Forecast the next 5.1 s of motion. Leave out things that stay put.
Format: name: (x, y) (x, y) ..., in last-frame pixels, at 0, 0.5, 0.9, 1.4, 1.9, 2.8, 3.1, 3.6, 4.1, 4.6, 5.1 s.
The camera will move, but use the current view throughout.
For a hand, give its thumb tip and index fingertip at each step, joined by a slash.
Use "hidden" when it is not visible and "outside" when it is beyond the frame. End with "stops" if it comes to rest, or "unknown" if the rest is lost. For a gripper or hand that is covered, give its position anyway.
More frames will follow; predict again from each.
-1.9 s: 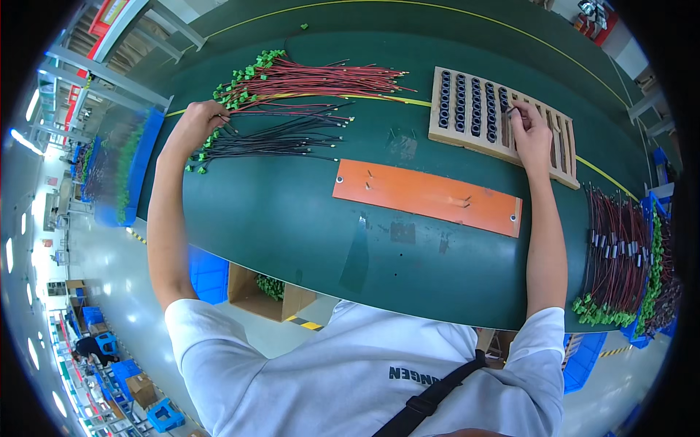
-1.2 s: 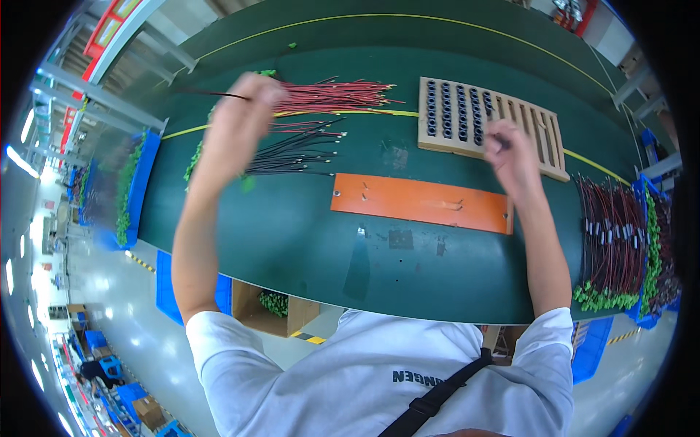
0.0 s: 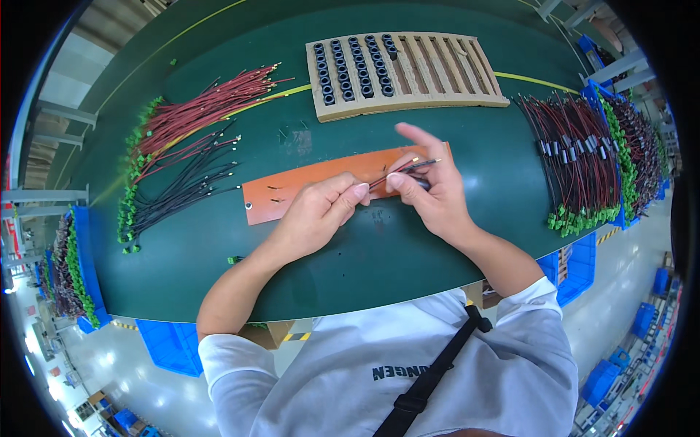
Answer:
red and black wire pair with green connectors: (367, 187) (372, 189) (366, 181) (369, 186) (367, 180) (362, 163) (355, 170) stops
black cylindrical ferrite core: (422, 184) (422, 180) (428, 165) (416, 166) (471, 116) (335, 173) (330, 180) (321, 181) stops
left hand: (363, 187)/(363, 205) (367, 189)/(369, 204) (360, 184)/(361, 196) (363, 191)/(366, 199) (354, 189)/(356, 198) (268, 209)/(270, 185) (263, 203)/(265, 183) (268, 196)/(265, 184) (258, 204)/(257, 191) (267, 211)/(267, 196) (265, 210)/(263, 196)
right hand: (392, 178)/(399, 129) (393, 175)/(388, 136) (432, 151)/(429, 126) (403, 172)/(418, 116) (488, 101)/(461, 96) (343, 157)/(324, 163) (337, 167)/(320, 170) (330, 171)/(315, 171) (329, 172)/(315, 169) (325, 181)/(312, 174) (325, 179)/(312, 176)

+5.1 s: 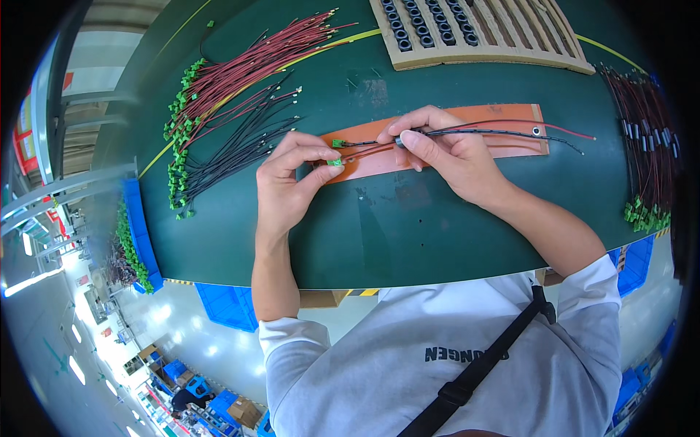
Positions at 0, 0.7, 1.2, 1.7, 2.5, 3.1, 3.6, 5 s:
red and black wire pair with green connectors: (443, 131) (374, 116) (369, 139) (381, 91) (378, 113) (382, 128) (383, 123) (397, 136)
black cylindrical ferrite core: (401, 141) (404, 151) (406, 157) (400, 147) (399, 142) (400, 143) (400, 141) (401, 155)
left hand: (335, 169)/(333, 155) (378, 155)/(404, 128) (251, 131)/(262, 110) (365, 163)/(353, 154) (366, 175)/(360, 182) (379, 178)/(369, 183) (384, 168)/(375, 172) (390, 165)/(382, 165)
right hand: (408, 137)/(391, 132) (391, 162)/(389, 153) (389, 162)/(393, 157) (391, 125)/(396, 138) (392, 120)/(399, 130) (397, 120)/(405, 127) (394, 124)/(407, 125) (427, 145)/(423, 136)

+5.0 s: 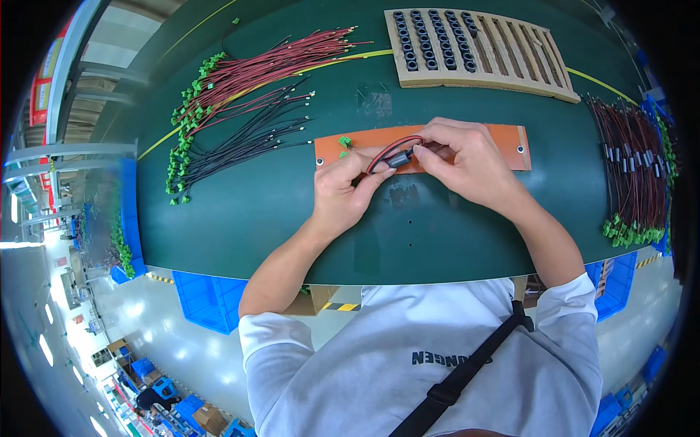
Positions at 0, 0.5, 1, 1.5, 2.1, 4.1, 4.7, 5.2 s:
red and black wire pair with green connectors: (396, 143) (397, 141) (391, 132) (413, 162) (433, 150) (409, 161) (409, 153) (406, 153)
black cylindrical ferrite core: (398, 160) (396, 159) (395, 160) (408, 168) (414, 153) (406, 157) (407, 150) (403, 151)
left hand: (386, 170)/(380, 168) (382, 170)/(381, 165) (384, 172)/(379, 163) (399, 174)/(404, 160) (446, 156)/(446, 154) (338, 167)/(335, 131) (361, 164)/(360, 137) (333, 156)/(337, 131)
right hand: (422, 151)/(419, 144) (415, 150)/(407, 144) (431, 140)/(426, 137) (502, 132)/(497, 126) (476, 154)/(474, 124) (475, 143)/(483, 149) (476, 143)/(485, 149) unknown

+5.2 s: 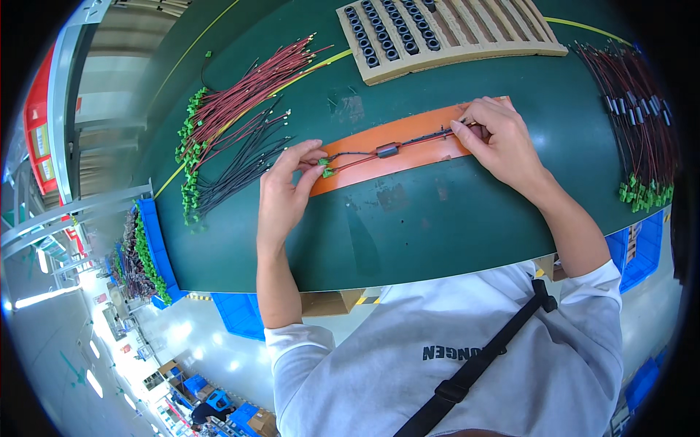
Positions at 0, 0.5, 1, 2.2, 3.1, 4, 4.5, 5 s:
red and black wire pair with green connectors: (390, 151) (393, 151) (401, 149) (404, 155) (408, 144) (416, 136) (415, 139) (411, 144)
black cylindrical ferrite core: (387, 150) (387, 153) (396, 151) (397, 159) (405, 148) (406, 137) (408, 139) (407, 145)
left hand: (319, 169)/(318, 145) (385, 164)/(377, 146) (395, 156)/(386, 136) (385, 160)/(390, 147) (407, 154)/(395, 132) (437, 127)/(441, 134) (437, 129)/(441, 135) (404, 162)/(398, 149)

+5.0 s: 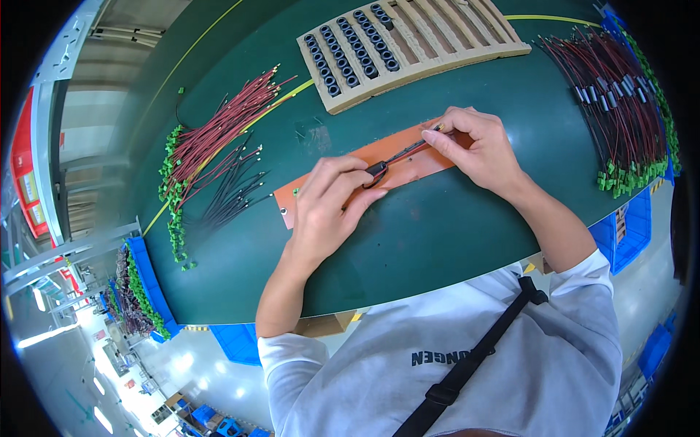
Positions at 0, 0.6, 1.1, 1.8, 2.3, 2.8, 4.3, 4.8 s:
red and black wire pair with green connectors: (380, 168) (382, 165) (381, 164) (387, 166) (393, 162) (396, 160) (430, 137) (394, 161)
black cylindrical ferrite core: (375, 170) (379, 168) (380, 167) (389, 163) (398, 161) (398, 159) hidden (397, 162)
left hand: (374, 186)/(367, 175) (373, 179)/(368, 175) (376, 175)/(370, 171) (381, 171)/(376, 167) (393, 167)/(382, 142) (401, 169)/(391, 137) (437, 134)/(437, 142) (394, 170)/(393, 149)
right hand: (428, 136)/(437, 134) (433, 137)/(444, 137) (430, 144)/(443, 145) (425, 150)/(434, 149) (439, 146)/(450, 144) (459, 131)/(475, 137) (446, 126)/(464, 131) (452, 126)/(466, 126)

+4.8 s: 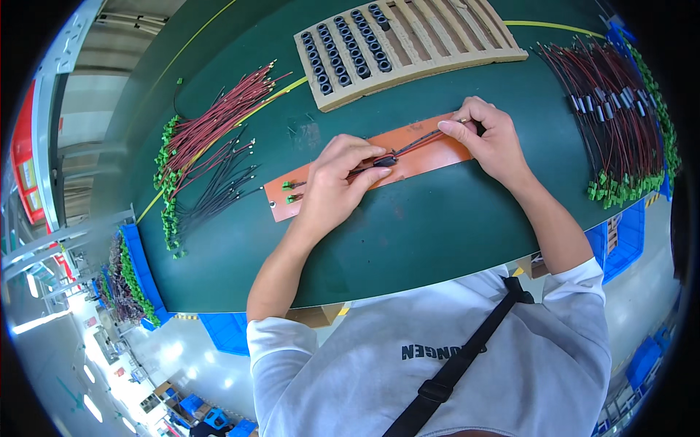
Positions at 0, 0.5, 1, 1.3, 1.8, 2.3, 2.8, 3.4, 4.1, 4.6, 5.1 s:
red and black wire pair with green connectors: (382, 161) (387, 159) (393, 149) (387, 149) (386, 150) (382, 163) (384, 165) (391, 159) (378, 161) (374, 171) (372, 169)
black cylindrical ferrite core: (384, 162) (386, 161) (394, 145) (384, 150) (384, 150) (382, 163) (384, 164) (390, 160) (376, 161) (375, 169) (375, 167)
left hand: (381, 169)/(381, 148) (386, 168)/(385, 153) (421, 143)/(421, 142) (417, 145)/(417, 149) (413, 142)/(416, 144) (382, 172)/(377, 154) (384, 174)/(378, 161) (377, 168)/(383, 142) (377, 161)/(391, 155) (368, 155)/(389, 160) (376, 170)/(390, 159)
right hand: (441, 128)/(455, 129) (444, 126)/(440, 122) (451, 110)/(441, 128) (440, 120)/(433, 129) (439, 121)/(429, 125) (444, 125)/(453, 127) (444, 120)/(452, 132) (446, 120)/(457, 129) (455, 106)/(439, 113) (454, 121)/(444, 131) (454, 105)/(441, 113)

